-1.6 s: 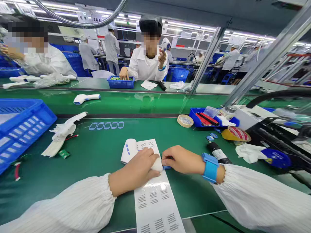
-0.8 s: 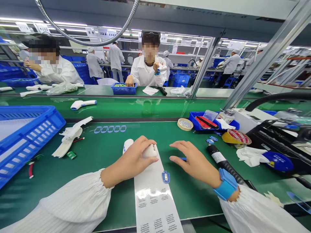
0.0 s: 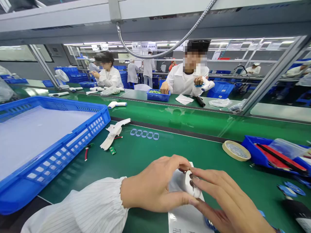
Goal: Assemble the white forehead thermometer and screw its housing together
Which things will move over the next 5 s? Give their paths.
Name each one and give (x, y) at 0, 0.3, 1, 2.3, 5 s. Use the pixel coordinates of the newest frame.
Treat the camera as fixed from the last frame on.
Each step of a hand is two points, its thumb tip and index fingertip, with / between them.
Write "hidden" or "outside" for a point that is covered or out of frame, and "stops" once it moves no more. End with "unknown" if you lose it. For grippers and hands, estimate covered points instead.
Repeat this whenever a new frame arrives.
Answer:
white forehead thermometer body: (190, 183) (184, 191) (186, 193) (182, 179) (185, 189)
left hand: (198, 207)/(192, 170) (193, 221)/(189, 192) (197, 230)/(191, 210) (164, 182)/(163, 186) (182, 183)/(181, 163)
right hand: (196, 193)/(192, 182) (193, 198)/(187, 192) (204, 207)/(193, 204) (213, 212)/(192, 184) unknown

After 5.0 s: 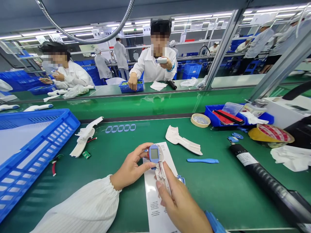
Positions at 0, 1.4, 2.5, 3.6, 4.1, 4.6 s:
white housing half shell: (183, 141) (173, 135) (182, 140) stops
white cleaning wipe: (254, 118) (254, 118) (254, 118) (252, 110) (282, 107) (265, 107)

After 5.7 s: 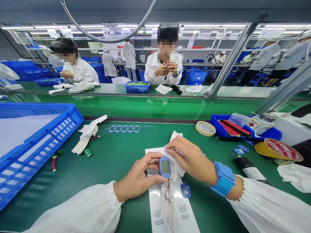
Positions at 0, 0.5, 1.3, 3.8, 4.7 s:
white forehead thermometer body: (167, 183) (166, 189) (163, 180) (164, 166) (180, 164)
white cleaning wipe: (176, 162) (164, 176) (179, 155) (267, 129) (267, 129)
left hand: (166, 180)/(165, 157) (165, 178)/(164, 157) (166, 180)/(162, 152) (152, 163)/(153, 142) (175, 170)/(170, 150)
right hand: (170, 149)/(167, 152) (164, 168)/(160, 170) (173, 144)/(171, 145) (179, 202)/(178, 183) (183, 169)/(177, 163)

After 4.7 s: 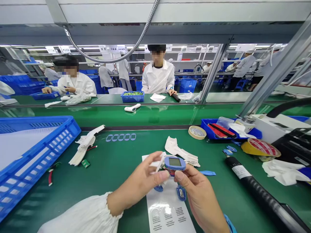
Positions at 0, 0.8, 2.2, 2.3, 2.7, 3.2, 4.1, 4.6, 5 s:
white forehead thermometer body: (173, 166) (170, 169) (167, 175) (167, 176) (167, 173) (167, 177) (164, 163) (165, 167) (166, 172)
white housing half shell: (180, 151) (180, 151) (180, 151) (180, 151) (180, 151) (180, 151) (188, 141) (174, 186) (172, 181)
left hand: (167, 171)/(164, 154) (172, 181)/(168, 160) (170, 177)/(170, 169) (170, 180)/(171, 172) (166, 170)/(167, 167) (165, 170)/(169, 168) (159, 164)/(162, 155) (154, 162)/(163, 158) (165, 178)/(165, 161)
right hand: (175, 170)/(171, 165) (171, 175)/(169, 187) (176, 178)/(171, 169) (175, 180)/(171, 172) (170, 179)/(169, 170) (176, 180)/(174, 171) (194, 150)/(190, 142) (194, 194)/(181, 181) (185, 188)/(176, 179)

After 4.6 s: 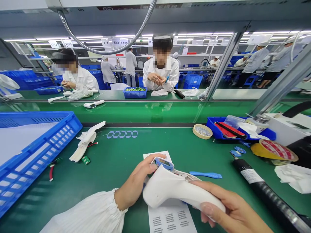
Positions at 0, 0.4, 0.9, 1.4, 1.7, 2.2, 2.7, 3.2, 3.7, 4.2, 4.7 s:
white forehead thermometer body: (168, 168) (169, 174) (172, 180) (177, 184) (176, 176) (180, 183) (153, 155) (159, 168) (160, 170) (173, 163) (171, 173)
small blue battery cap: hidden hidden hidden hidden hidden hidden (184, 185) (173, 170) (175, 174) (203, 166) (198, 155)
left hand: (156, 162)/(165, 158) (167, 181)/(168, 162) (178, 195)/(165, 152) (173, 190)/(175, 171) (173, 179)/(174, 166) (162, 178)/(180, 165) (163, 162)/(158, 151) (166, 173)/(167, 167) (165, 176)/(166, 174) (169, 175)/(166, 160) (173, 172)/(170, 160)
right hand: (199, 200)/(185, 184) (190, 193)/(180, 181) (190, 190)/(190, 168) (189, 186)/(181, 171) (185, 174)/(180, 159) (179, 191)/(173, 177) (191, 188)/(181, 181) (175, 166)/(171, 163) (164, 178)/(160, 162) (190, 164)/(187, 147) (175, 163)/(172, 151)

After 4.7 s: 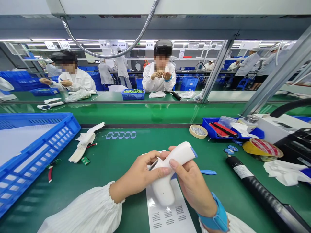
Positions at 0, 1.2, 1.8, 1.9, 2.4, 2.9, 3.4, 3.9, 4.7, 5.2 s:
white forehead thermometer body: (169, 170) (151, 185) (158, 155) (157, 153) (165, 168) (166, 170) stops
small blue battery cap: (194, 152) (171, 210) (173, 186) (174, 183) hidden hidden hidden hidden hidden hidden
clear printed screen film: hidden hidden hidden hidden (175, 210) (176, 209) (176, 207) (170, 205) (175, 158) (171, 156)
left hand: (170, 168)/(168, 158) (144, 137)/(147, 158) (169, 162)/(169, 155) (166, 155)/(167, 152) (175, 167)/(170, 166) (176, 167)/(171, 167) (175, 167)/(171, 167) (175, 167)/(170, 168) (176, 168)/(171, 167) (176, 170)/(171, 167)
right hand: (173, 159)/(170, 149) (155, 203)/(155, 187) (182, 169)/(167, 170) (182, 186)/(174, 185) (183, 205)/(180, 204) (181, 201)/(180, 205) (185, 213)/(180, 221) (176, 207)/(176, 214) (177, 155)/(179, 158) (173, 152)/(174, 155)

